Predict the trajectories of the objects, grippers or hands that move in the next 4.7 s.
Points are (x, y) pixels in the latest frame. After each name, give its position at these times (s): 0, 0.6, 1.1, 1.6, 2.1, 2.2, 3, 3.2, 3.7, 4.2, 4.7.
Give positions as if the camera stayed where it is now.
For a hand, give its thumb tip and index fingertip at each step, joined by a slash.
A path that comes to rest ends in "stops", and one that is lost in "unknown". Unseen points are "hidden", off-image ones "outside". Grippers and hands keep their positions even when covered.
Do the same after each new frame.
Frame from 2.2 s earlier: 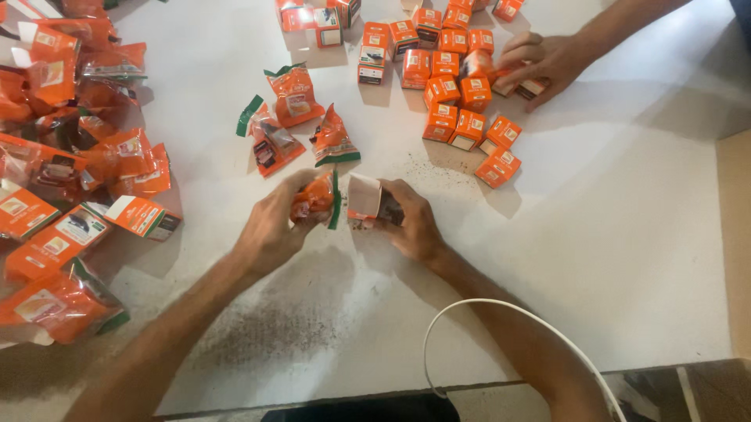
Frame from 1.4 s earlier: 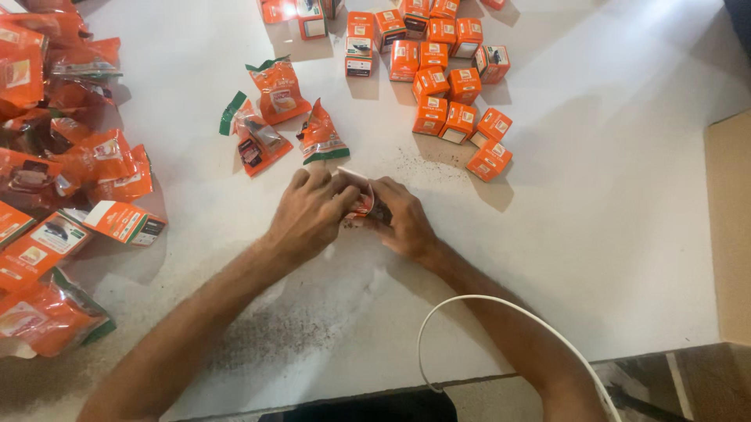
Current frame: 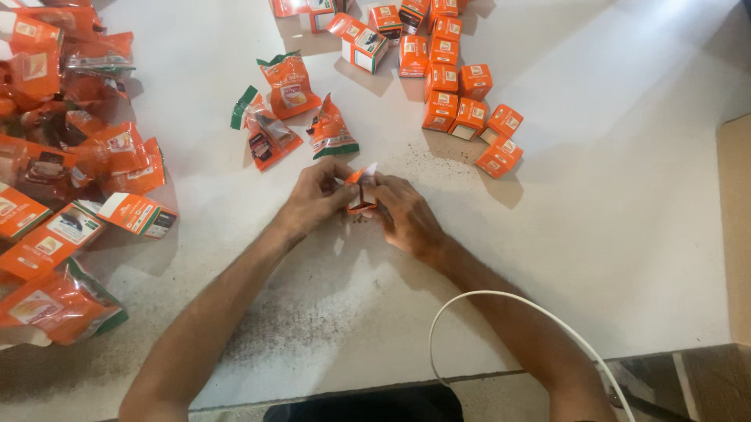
small orange carton: (363, 195) (362, 193) (368, 193) (390, 166) (459, 132) (459, 132) hidden hidden hidden hidden hidden
small orange carton: (363, 45) (363, 45) (363, 45) (363, 45) (405, 100) (397, 162) (377, 195) (370, 188) (362, 188) (359, 189) (367, 196)
orange and green pouch: (331, 130) (331, 130) (331, 130) (331, 130) (331, 130) (331, 130) (374, 190) (371, 186) (364, 189) hidden hidden
left hand: (355, 185)/(353, 183) (356, 181)/(356, 177) (361, 208)/(360, 192) (358, 200)/(363, 179) (390, 121)/(396, 93) (390, 160)/(397, 131) (354, 207)/(366, 195) (366, 207)/(369, 182) (361, 184)/(354, 178) (345, 182)/(354, 181) (361, 209)/(363, 185)
right hand: (368, 212)/(367, 191) (368, 213)/(369, 190) (366, 211)/(385, 155) (386, 186)/(398, 143) (393, 178)/(419, 134) (392, 178)/(413, 136) (381, 203)/(373, 166) (372, 209)/(370, 167) (366, 214)/(383, 164) (372, 212)/(364, 179) (368, 211)/(380, 181)

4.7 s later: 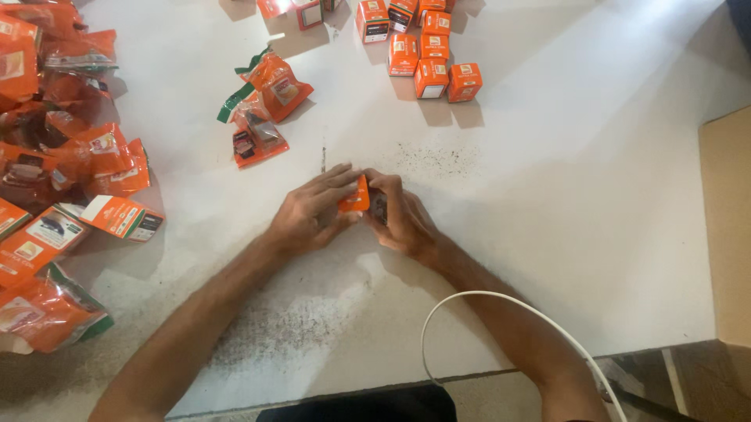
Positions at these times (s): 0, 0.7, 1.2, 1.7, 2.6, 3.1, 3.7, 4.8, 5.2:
small orange carton: (358, 196) (387, 149) (456, 93) stops
small orange carton: hidden hidden hidden (372, 163) (362, 189) (352, 190) (350, 193) (425, 118) (453, 86)
small orange carton: (123, 218) (123, 218) (123, 218) (123, 218) (123, 218) (123, 218) (123, 218) (249, 222) (295, 223)
orange and green pouch: (276, 83) (276, 83) (276, 83) (288, 91) (363, 188) (352, 190) hidden hidden hidden
left hand: (353, 209)/(354, 185) (339, 181)/(338, 158) (303, 18)/(313, 1) (281, 115)/(302, 85) (359, 195)/(358, 179) (352, 188)/(344, 178) (345, 186)/(344, 183) (227, 210)/(186, 177) (314, 241)/(298, 220)
right hand: (360, 211)/(371, 181) (381, 180)/(395, 140) (381, 175)/(407, 127) (369, 185)/(380, 147) (357, 218)/(364, 182) (354, 219)/(365, 174) (358, 213)/(354, 183) (381, 181)/(399, 138) (340, 234)/(332, 190)

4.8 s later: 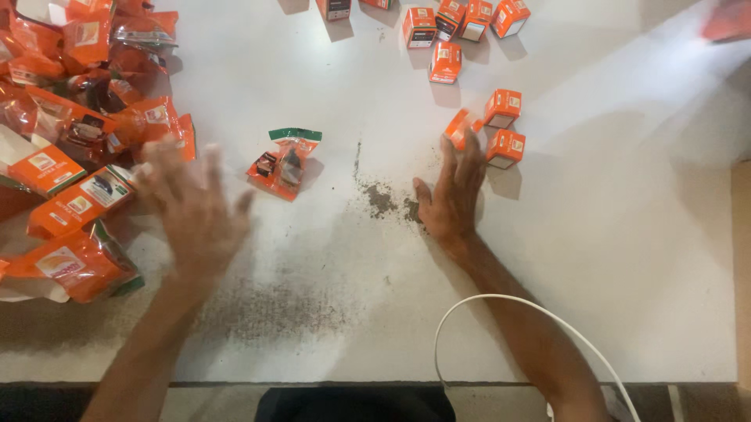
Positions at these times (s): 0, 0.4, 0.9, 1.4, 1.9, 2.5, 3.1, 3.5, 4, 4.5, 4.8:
small orange carton: (462, 127) (495, 98) (495, 98) (495, 98) (495, 98) hidden hidden hidden hidden hidden hidden
small orange carton: (285, 205) (330, 212) (377, 193) (389, 194) (374, 194) (379, 195) (382, 203) (387, 203) (455, 134) hidden hidden
small orange carton: (334, 8) (334, 8) (334, 8) (334, 8) (334, 8) (334, 8) (334, 8) (334, 8) (334, 8) (402, 68) (397, 172)
orange and green pouch: (284, 163) (284, 163) (310, 161) (380, 199) (372, 196) (375, 194) hidden hidden hidden hidden hidden
left hand: (259, 194)/(227, 157) (339, 234)/(328, 211) (317, 171)/(305, 145) (371, 212)/(376, 193) (375, 194)/(362, 168) (359, 177)/(372, 184) (374, 198)/(379, 186) (372, 217)/(377, 203) (359, 165)/(359, 135) (398, 103)/(406, 70) (272, 158)/(290, 112)
right hand: (409, 184)/(434, 144) (367, 230)/(362, 187) (376, 217)/(388, 179) (386, 222)/(386, 187) (377, 220)/(387, 183) (379, 218)/(384, 192) (376, 222)/(388, 196) (376, 220)/(394, 195) (400, 192)/(436, 147) (400, 190)/(437, 146) (388, 202)/(406, 159)

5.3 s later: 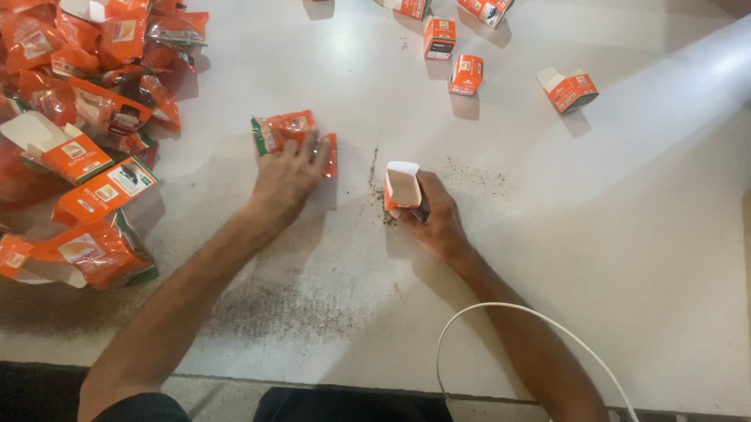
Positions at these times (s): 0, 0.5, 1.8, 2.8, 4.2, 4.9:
small orange carton: (402, 190) (400, 199) (407, 185) (398, 188) (528, 103) hidden
orange and green pouch: (319, 155) (351, 188) (405, 187) hidden hidden hidden
orange and green pouch: (282, 131) (301, 88) stops
long orange carton: (106, 191) (106, 191) (106, 191) (106, 191) (162, 132) hidden
left hand: (293, 187)/(317, 139) (363, 184)/(341, 153) (404, 186)/(405, 173) (398, 178)/(399, 174) (129, 133)/(72, 110) (296, 36)/(281, 17)
right hand: (393, 210)/(406, 174) (393, 221)/(405, 187) (397, 210)/(405, 180) (399, 209)/(406, 185) (413, 185)/(438, 138) (409, 188)/(426, 146)

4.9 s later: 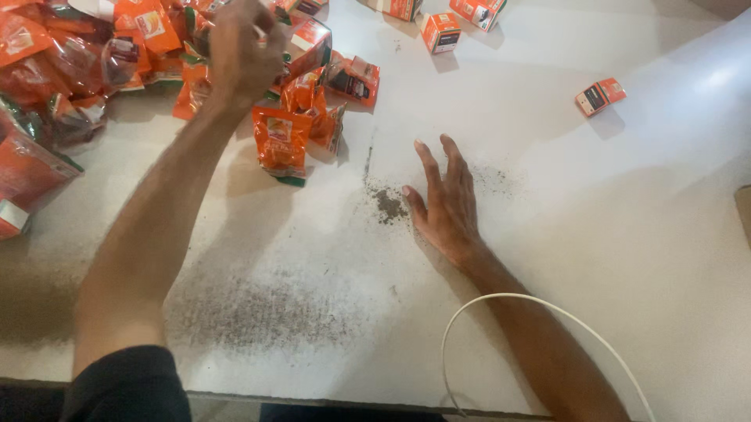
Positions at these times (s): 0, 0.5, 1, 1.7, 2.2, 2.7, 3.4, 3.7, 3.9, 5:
small orange carton: (302, 42) (405, 128) (393, 187) (400, 200) (396, 198) (400, 196) (397, 188) (392, 183) (388, 186) (402, 196)
orange and green pouch: (353, 80) (353, 80) (369, 103) (386, 194) (382, 192) (394, 196) (392, 194) hidden hidden hidden
left hand: (287, 34)/(272, 16) (391, 126)/(409, 110) (384, 115)/(381, 91) (387, 222)/(390, 186) (383, 215)/(385, 180) (394, 210)/(396, 196) (392, 192)/(391, 178) (386, 185)/(376, 169) (383, 181)/(382, 170) (387, 210)/(387, 199)
right hand: (406, 188)/(422, 142) (432, 177)/(426, 145) (391, 208)/(408, 174) (393, 224)/(394, 193) (388, 222)/(393, 171) (389, 223)/(396, 173) (386, 215)/(396, 176) (386, 212)/(410, 165) (386, 213)/(395, 177) (392, 209)/(409, 180)

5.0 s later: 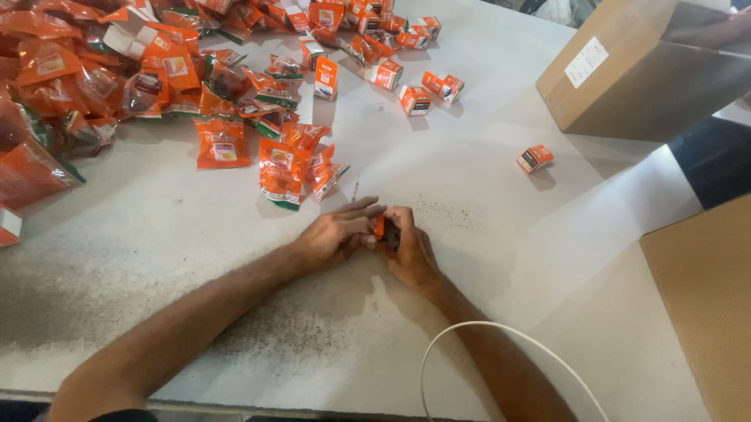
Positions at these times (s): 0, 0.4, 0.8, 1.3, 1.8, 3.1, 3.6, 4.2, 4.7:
small orange carton: (383, 229) (443, 176) (463, 164) stops
small orange carton: (325, 77) (325, 77) (404, 161) (385, 203) (387, 231) (368, 224) (376, 232) (389, 212) (446, 168)
small orange carton: hidden hidden hidden hidden hidden hidden hidden outside (161, 181)
orange and green pouch: (327, 175) (327, 175) (325, 179) (322, 184) (374, 229) hidden hidden hidden hidden
left hand: (370, 240)/(370, 230) (351, 110)/(351, 65) (362, 158)/(383, 154) (315, 196)/(325, 172) (366, 236)/(363, 223) (356, 217)/(360, 216) (363, 240)/(370, 225) (305, 231)/(308, 199) (194, 209)/(150, 186)
right hand: (373, 241)/(389, 215) (385, 225)/(424, 181) (404, 209)/(424, 182) (385, 225)/(388, 198) (361, 250)/(370, 214) (364, 250)/(370, 222) (368, 247)/(393, 223) (382, 227)/(395, 206) (352, 251)/(375, 203)

